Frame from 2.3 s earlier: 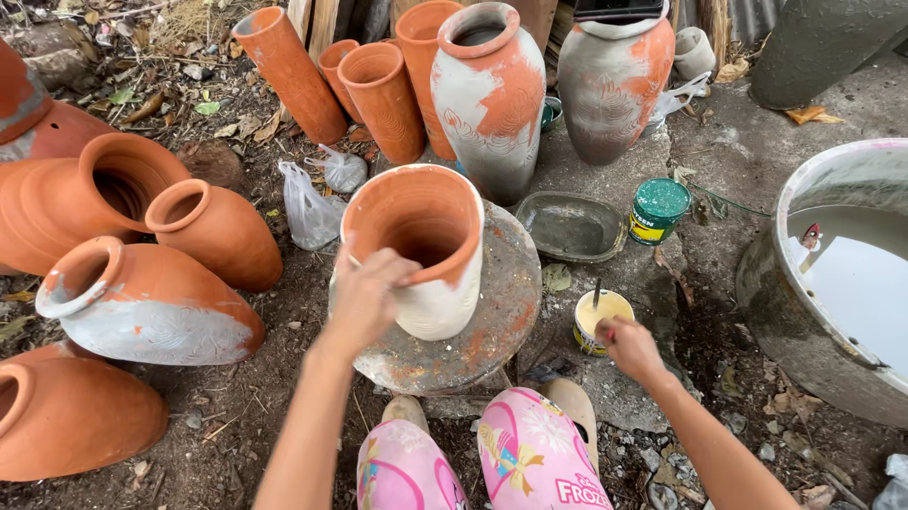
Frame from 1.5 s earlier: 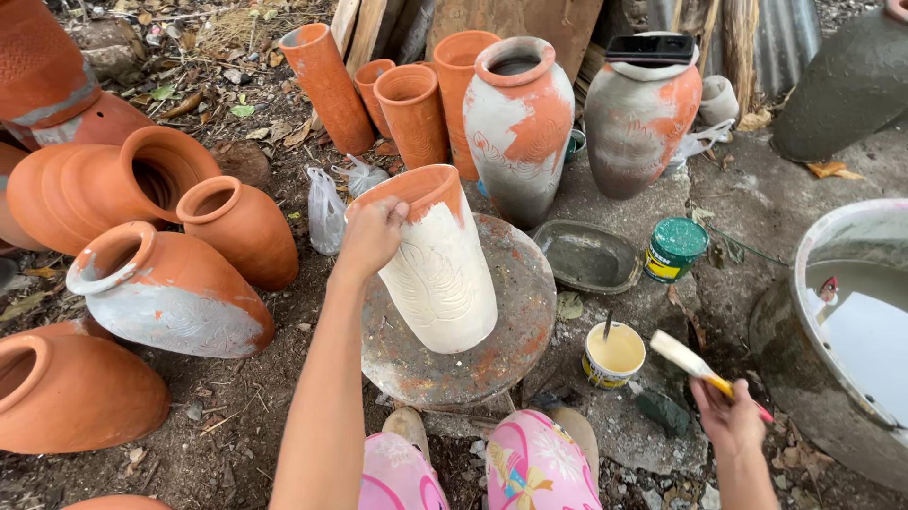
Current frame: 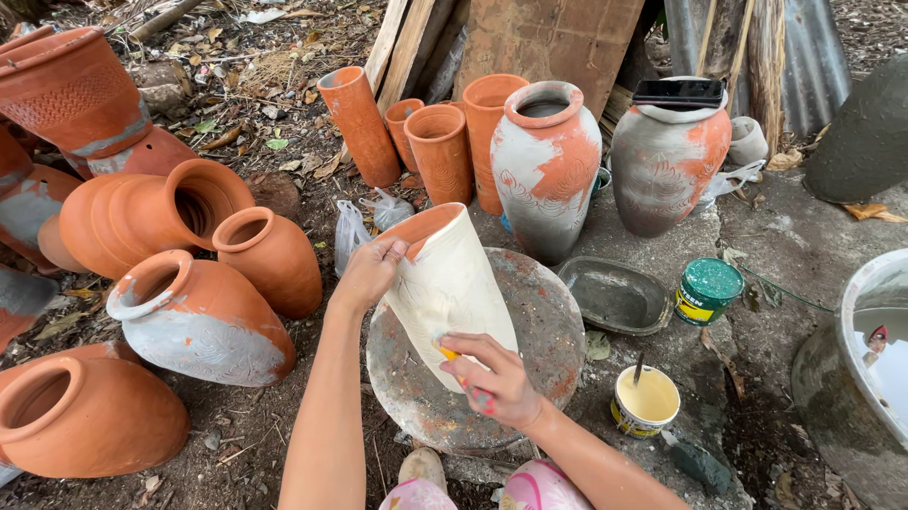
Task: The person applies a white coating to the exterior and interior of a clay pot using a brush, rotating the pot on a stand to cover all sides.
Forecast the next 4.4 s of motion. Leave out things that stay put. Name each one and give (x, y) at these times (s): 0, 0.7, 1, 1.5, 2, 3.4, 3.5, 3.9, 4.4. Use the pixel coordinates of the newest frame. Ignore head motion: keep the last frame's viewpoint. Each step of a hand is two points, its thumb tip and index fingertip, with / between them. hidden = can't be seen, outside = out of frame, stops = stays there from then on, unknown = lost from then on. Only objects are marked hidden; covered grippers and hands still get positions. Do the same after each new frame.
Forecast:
paintbrush with yellow and red handle: (454, 357) (545, 299) (488, 374) (534, 351) (574, 310) (523, 273) (548, 236) (508, 270) (489, 306)
left hand: (401, 246)/(405, 252) (416, 224)/(416, 225) (414, 224)/(414, 226) (394, 224)/(392, 229) (391, 218)/(390, 228) (418, 257)/(417, 277) (417, 258)/(418, 278) (413, 249)/(422, 265) (414, 255)/(421, 277)
right hand: (462, 361)/(461, 358) (545, 299)/(557, 290) (494, 391)/(491, 388) (532, 363)/(534, 357) (575, 309)/(585, 302) (510, 282)/(528, 265) (543, 241)/(558, 231) (502, 281)/(512, 271) (485, 311)/(485, 299)

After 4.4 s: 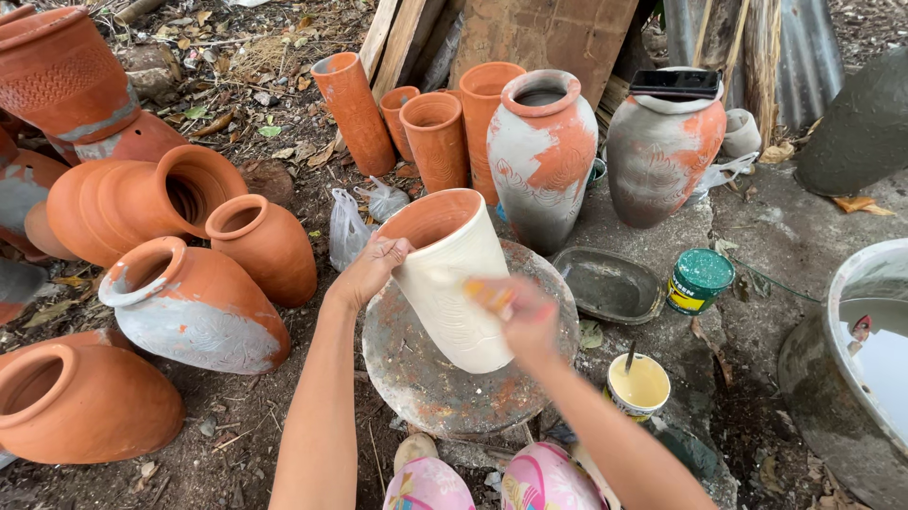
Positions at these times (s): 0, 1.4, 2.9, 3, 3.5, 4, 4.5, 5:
white-coated cylindrical clay pot: (450, 279) (464, 261) (453, 263) (457, 266) (473, 270) (491, 293) (481, 268) (461, 271)
paintbrush with yellow and red handle: (482, 293) (558, 293) (579, 300) (576, 291) (568, 261) (682, 346) (658, 369) (703, 379)
left hand: (408, 243)/(415, 264) (432, 202)/(434, 222) (397, 208)/(400, 217) (401, 210)/(405, 218) (446, 225)/(443, 243) (481, 369)/(497, 348) (506, 243)/(506, 245) (461, 211)/(451, 223)
right hand: (479, 299)/(479, 287) (551, 297)/(556, 284) (568, 304)/(579, 294) (566, 294)/(577, 285) (553, 275)/(560, 267) (677, 340)/(690, 340) (658, 368)/(666, 371) (708, 370)/(711, 374)

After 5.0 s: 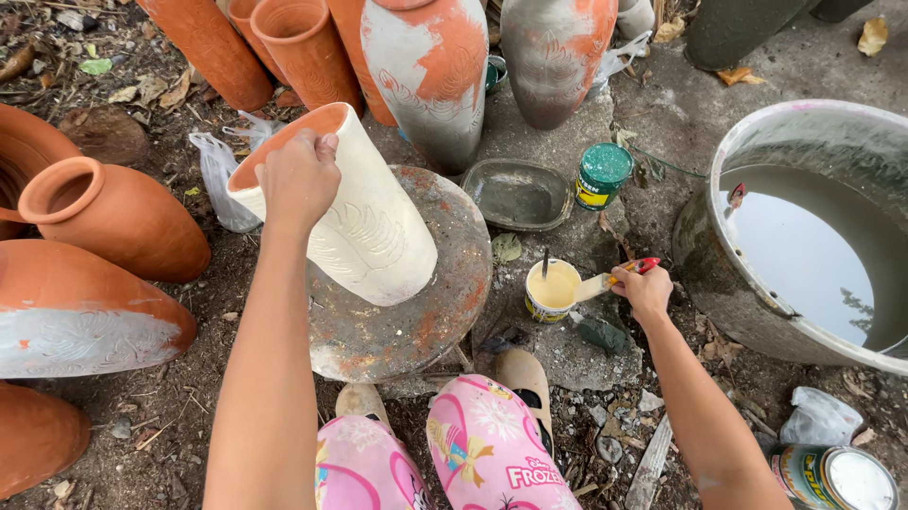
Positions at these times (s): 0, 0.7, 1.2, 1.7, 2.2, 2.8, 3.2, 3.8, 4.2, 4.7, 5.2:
white-coated cylindrical clay pot: (348, 213) (329, 230) (331, 221) (344, 207) (341, 210) (331, 203) (336, 202) (341, 199) (342, 194) (340, 196) (339, 209)
paintbrush with yellow and red handle: (614, 278) (393, 171) (343, 241) (350, 295) (373, 314) (390, 320) (434, 288) (407, 309) (428, 244) (430, 207) (436, 200)
left hand: (329, 140)/(323, 157) (227, 204)/(252, 197) (254, 182)/(270, 169) (277, 162)/(288, 153) (272, 158)/(282, 146) (267, 148)/(272, 136) (259, 152)/(257, 138) (284, 142)/(284, 138) (290, 134)/(292, 137) (287, 136)/(292, 140) (252, 165)/(264, 145)
right hand: (618, 269)/(621, 272) (418, 158)/(412, 155) (349, 256)/(349, 250) (373, 295)/(361, 295) (394, 316)/(386, 316) (409, 339)/(399, 336) (443, 306)/(433, 300) (418, 326)/(407, 321) (430, 254)/(426, 255) (434, 220)/(434, 219) (435, 215)/(438, 210)

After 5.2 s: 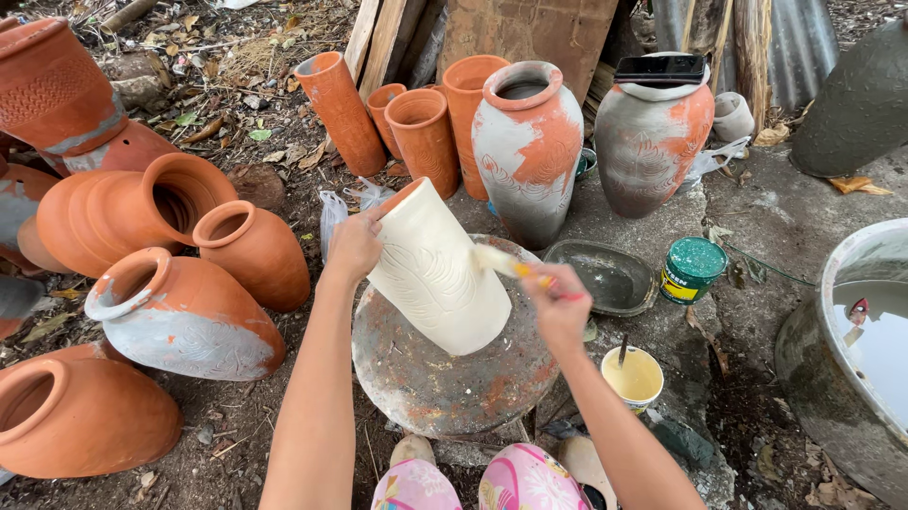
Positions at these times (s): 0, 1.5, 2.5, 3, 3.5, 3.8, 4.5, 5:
white-coated cylindrical clay pot: (436, 269) (416, 283) (478, 280) (499, 287) (467, 296) (437, 293) (435, 276) (433, 268)
paintbrush with yellow and red handle: (525, 272) (507, 378) (560, 370) (663, 311) (545, 346) (547, 239) (523, 240) (539, 260)
left hand: (375, 227)/(386, 211) (341, 241)/(360, 234) (523, 243)/(510, 257) (450, 301)/(473, 301) (466, 288)/(476, 276) (398, 270)/(408, 260) (387, 244)/(392, 235) (395, 227)/(400, 220)
right hand: (522, 285)/(526, 280) (516, 387)/(511, 384) (566, 384)/(565, 375) (670, 321)/(680, 315) (545, 358)/(552, 350) (557, 237)/(560, 230) (523, 241)/(534, 231) (533, 265)/(543, 258)

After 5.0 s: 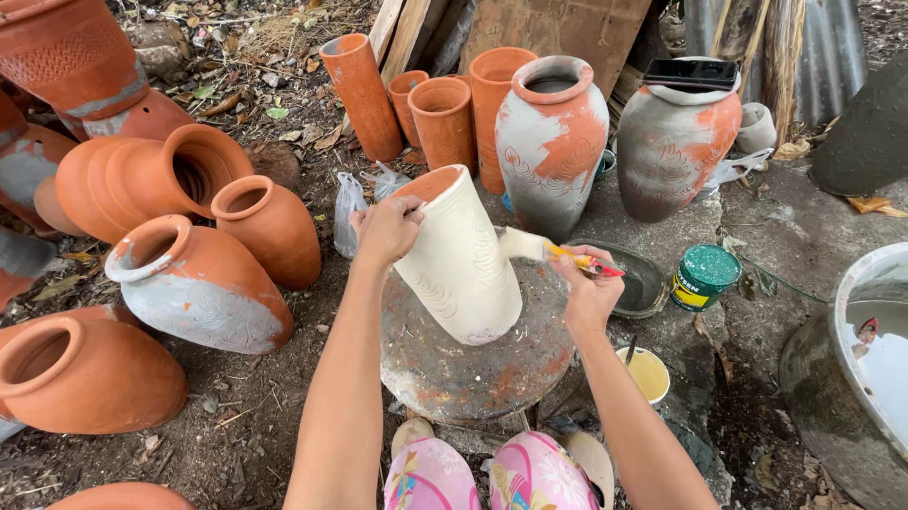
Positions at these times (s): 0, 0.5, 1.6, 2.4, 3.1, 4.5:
white-coated cylindrical clay pot: (453, 258) (452, 257) (450, 253) (442, 262) (483, 286) (462, 270)
paintbrush with yellow and red handle: (559, 255) (557, 283) (548, 321) (497, 343) (655, 374) (543, 250)
left hand: (418, 215)/(423, 208) (407, 214)/(416, 208) (410, 199)/(417, 195) (384, 222)/(393, 213) (483, 361)/(500, 336) (440, 216)/(446, 207)
right hand: (553, 260)/(564, 254) (552, 290)/(559, 280) (550, 330)/(556, 320) (510, 356)/(511, 351) (651, 379)/(654, 372) (555, 248)/(563, 248)

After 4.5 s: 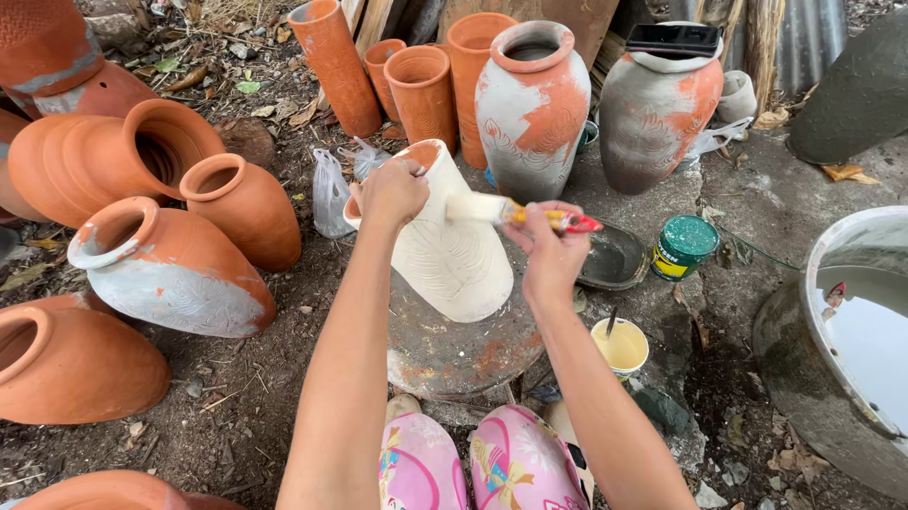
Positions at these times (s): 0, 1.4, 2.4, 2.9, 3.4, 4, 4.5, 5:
white-coated cylindrical clay pot: (440, 238) (439, 230) (446, 223) (452, 216) (442, 222) (439, 210) (444, 205) (446, 206)
paintbrush with yellow and red handle: (521, 215) (559, 305) (540, 292) (528, 249) (508, 223) (493, 319) (491, 305) (487, 311)
left hand: (417, 183)/(423, 174) (381, 215)/(399, 206) (407, 197)/(420, 191) (420, 192)/(428, 182) (422, 195)/(428, 191) (410, 173)/(412, 174) (417, 168)/(420, 169) (414, 164)/(420, 167)
right hand: (533, 213)/(541, 213) (566, 295)/(577, 296) (541, 286)/(553, 285) (529, 244)/(539, 243) (517, 223)/(527, 224) (497, 333)/(490, 321) (497, 320)/(494, 312) (499, 328)/(489, 321)

